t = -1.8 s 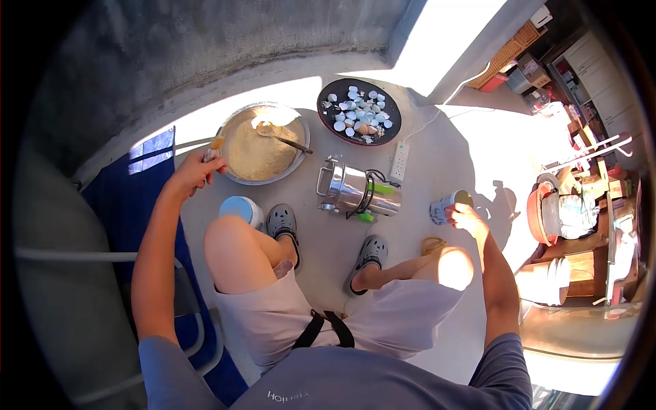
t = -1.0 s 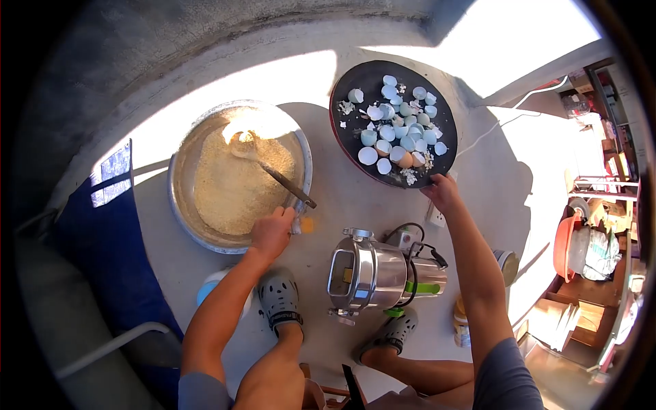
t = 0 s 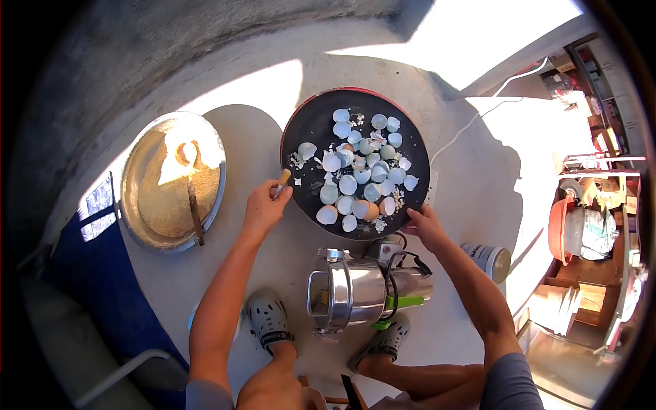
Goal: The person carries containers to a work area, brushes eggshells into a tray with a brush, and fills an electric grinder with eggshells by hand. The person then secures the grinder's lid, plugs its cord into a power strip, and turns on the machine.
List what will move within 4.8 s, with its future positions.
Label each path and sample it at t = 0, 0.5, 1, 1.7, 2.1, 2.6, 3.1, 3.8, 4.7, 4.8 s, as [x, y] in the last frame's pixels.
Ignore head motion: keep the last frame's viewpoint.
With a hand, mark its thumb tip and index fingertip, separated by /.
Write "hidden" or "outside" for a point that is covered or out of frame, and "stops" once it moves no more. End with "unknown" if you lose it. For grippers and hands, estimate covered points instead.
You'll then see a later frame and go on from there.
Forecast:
small paintbrush: [281, 183] [286, 173] [309, 194] [325, 225] [334, 236] [335, 238] [149, 261] [152, 340] [275, 276] [301, 286]
round black tray: [356, 164] [356, 164] [392, 190] [429, 222] [450, 223] [444, 242] [224, 173] [127, 283] [135, 288] [135, 288]
pile of eggshell halves: [362, 171] [361, 171] [394, 177] [339, 140] stops
left hand: [289, 191]/[281, 193] [290, 188]/[283, 172] [322, 217]/[322, 199] [347, 249]/[346, 248] [354, 261]/[354, 264] [358, 265]/[355, 255] [169, 262]/[160, 250] [151, 325]/[154, 322] [284, 281]/[285, 280] [311, 291]/[308, 290]
right hand: [409, 209]/[410, 200] [425, 180]/[427, 171] [473, 171]/[466, 152] [521, 173]/[509, 166] [547, 165]/[547, 172] [533, 222]/[525, 209] [328, 145]/[317, 133] [430, 228]/[422, 225] [361, 267]/[361, 252] [379, 254]/[379, 243]

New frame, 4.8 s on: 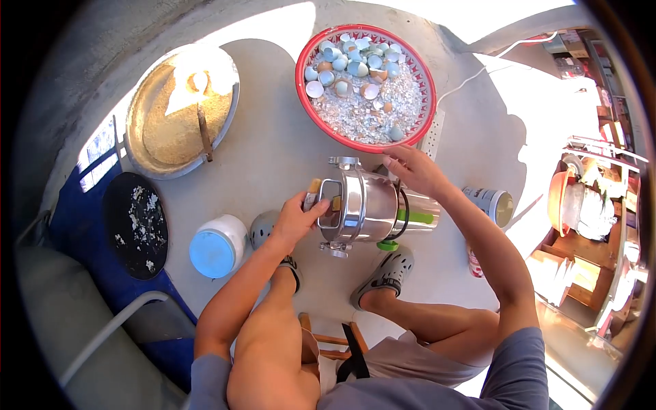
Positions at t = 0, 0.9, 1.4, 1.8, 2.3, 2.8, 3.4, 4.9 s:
small paintbrush: [312, 195] [324, 151] [335, 148] [277, 199] [289, 209] [287, 227] [270, 181] [271, 191]
stainless steel electric grinder: [377, 208] [330, 225] [346, 225] stops
steel grinder lid with handle: [335, 204] [330, 179] [341, 170] stops
black power cord with plug: [404, 208] [404, 208] [360, 241] [367, 240] [376, 238] [355, 234] [324, 185] [381, 229]
left hand: [322, 199]/[318, 201] [334, 160]/[330, 163] [338, 158]/[332, 160] [293, 205]/[295, 206] [300, 220]/[302, 218] [306, 242]/[301, 234] [291, 184]/[287, 179] [290, 195]/[285, 194]
right hand: [391, 163]/[391, 157] [365, 259]/[349, 265] [386, 264]/[381, 261] [383, 254]/[390, 242] [386, 253]/[386, 246] [383, 239]/[390, 234] [364, 213]/[365, 203] [379, 260]/[379, 251]

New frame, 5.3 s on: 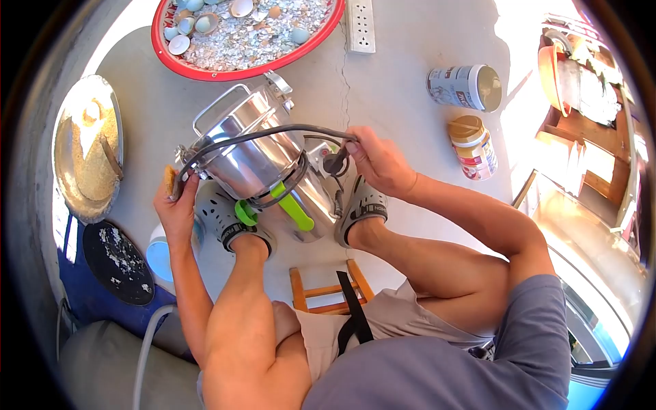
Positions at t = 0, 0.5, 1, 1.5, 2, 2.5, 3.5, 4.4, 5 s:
small paintbrush: [173, 184] [173, 159] [193, 170] [214, 182] [246, 210] [182, 235] [214, 95] [193, 113] [194, 113]
steel grinder lid with handle: [231, 119] [231, 119] [231, 119] [231, 119] [231, 119] [231, 119] [227, 116] [220, 130] [216, 131]
black power cord with plug: [269, 132] [202, 70] [367, 89] [397, 98] outside [370, 6] [397, 70] [348, 47] [345, 48]
left hand: [194, 174]/[191, 175] [188, 155]/[192, 159] [219, 163]/[219, 155] [229, 188]/[230, 186] [252, 209]/[243, 168] [191, 230]/[191, 211] [223, 100]/[218, 104] [206, 108]/[206, 116] [204, 110]/[203, 122]
right hand: [351, 150]/[347, 138] [255, 33]/[260, 31] [465, 95]/[473, 104] [599, 111]/[591, 105] unknown

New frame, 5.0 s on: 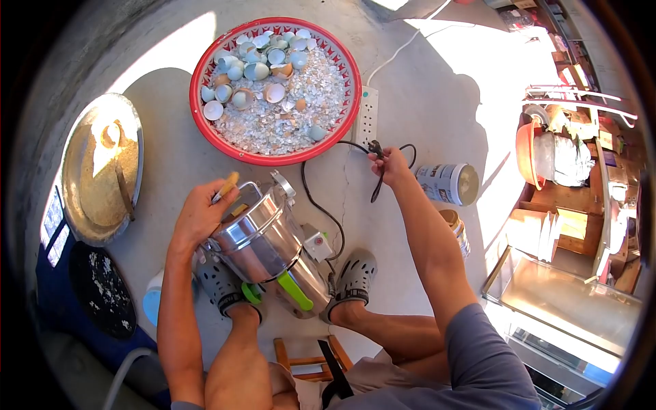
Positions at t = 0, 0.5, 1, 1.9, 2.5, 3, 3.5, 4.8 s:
small paintbrush: [224, 189] [225, 189] [225, 189] [226, 191] [229, 190] [278, 271] [289, 319] [311, 325]
stainless steel electric grinder: [269, 249] [269, 251] [269, 251] [270, 253] [269, 255] [281, 275] [310, 335] [292, 346]
steel grinder lid with handle: [241, 210] [242, 211] [243, 210] [244, 210] [242, 212] [280, 286] [304, 321] [295, 320]
black power cord with plug: [348, 143] [347, 144] [343, 147] [340, 148] [378, 268] stops
left hand: [235, 190]/[230, 199] [235, 190]/[230, 195] [236, 192]/[230, 192] [236, 193]/[232, 191] [239, 194]/[225, 194] [280, 278]/[263, 265] [303, 335]/[281, 318] [292, 326]/[289, 324]
right hand: [380, 150]/[377, 151] [375, 144]/[381, 142] [369, 145]/[377, 141] [366, 139]/[374, 136] [313, 283]/[327, 240] [312, 295]/[316, 268] [343, 274]/[342, 247] [346, 274]/[335, 257]

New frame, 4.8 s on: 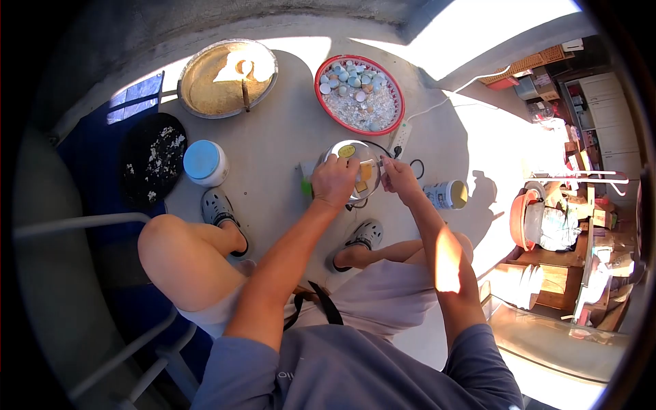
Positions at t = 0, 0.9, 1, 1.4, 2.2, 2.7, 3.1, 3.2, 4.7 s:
small paintbrush: [362, 172] [358, 184] [359, 182] [363, 181] [328, 161] [324, 189] [327, 186] stops
left hand: [350, 172]/[350, 168] [353, 181]/[353, 175] [352, 181]/[352, 175] [352, 180]/[354, 170] [334, 168]/[333, 158] [316, 182]/[322, 167] [320, 185]/[326, 174] [320, 182]/[325, 172] [325, 174]/[325, 193]
right hand: [385, 160]/[378, 160] [385, 170]/[394, 168] [387, 172]/[394, 169] [390, 163]/[391, 159] [352, 164]/[344, 154] [339, 165]/[339, 159] [340, 160]/[344, 157] [340, 160]/[344, 157] [342, 175]/[349, 162]

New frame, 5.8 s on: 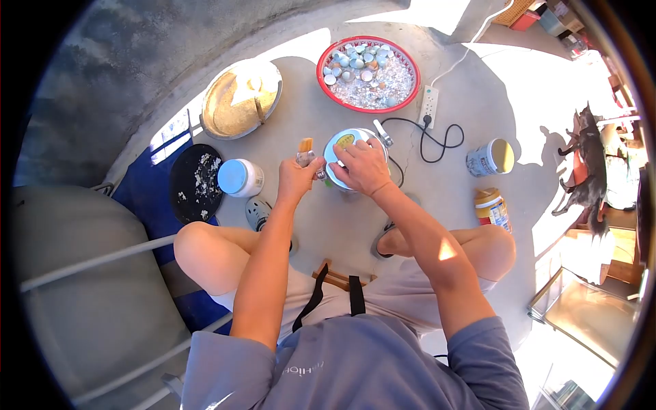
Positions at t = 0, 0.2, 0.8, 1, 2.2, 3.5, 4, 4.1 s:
small paintbrush: [304, 156] [304, 154] [294, 174] [292, 192] stops
steel grinder lid with handle: [355, 158] [346, 159] [337, 159] [332, 158] [329, 158] [431, 190] stops
left hand: [325, 161]/[318, 167] [322, 157]/[317, 166] [299, 180]/[295, 179] [317, 183]/[307, 167] [359, 193]/[323, 154] [325, 173]/[327, 169] stops
right hand: [335, 166]/[339, 151] [333, 166]/[336, 150] [335, 166]/[344, 154] [331, 162]/[346, 153] [334, 162]/[346, 159] [432, 178]/[436, 183] [429, 168]/[436, 165] [417, 162]/[422, 159]

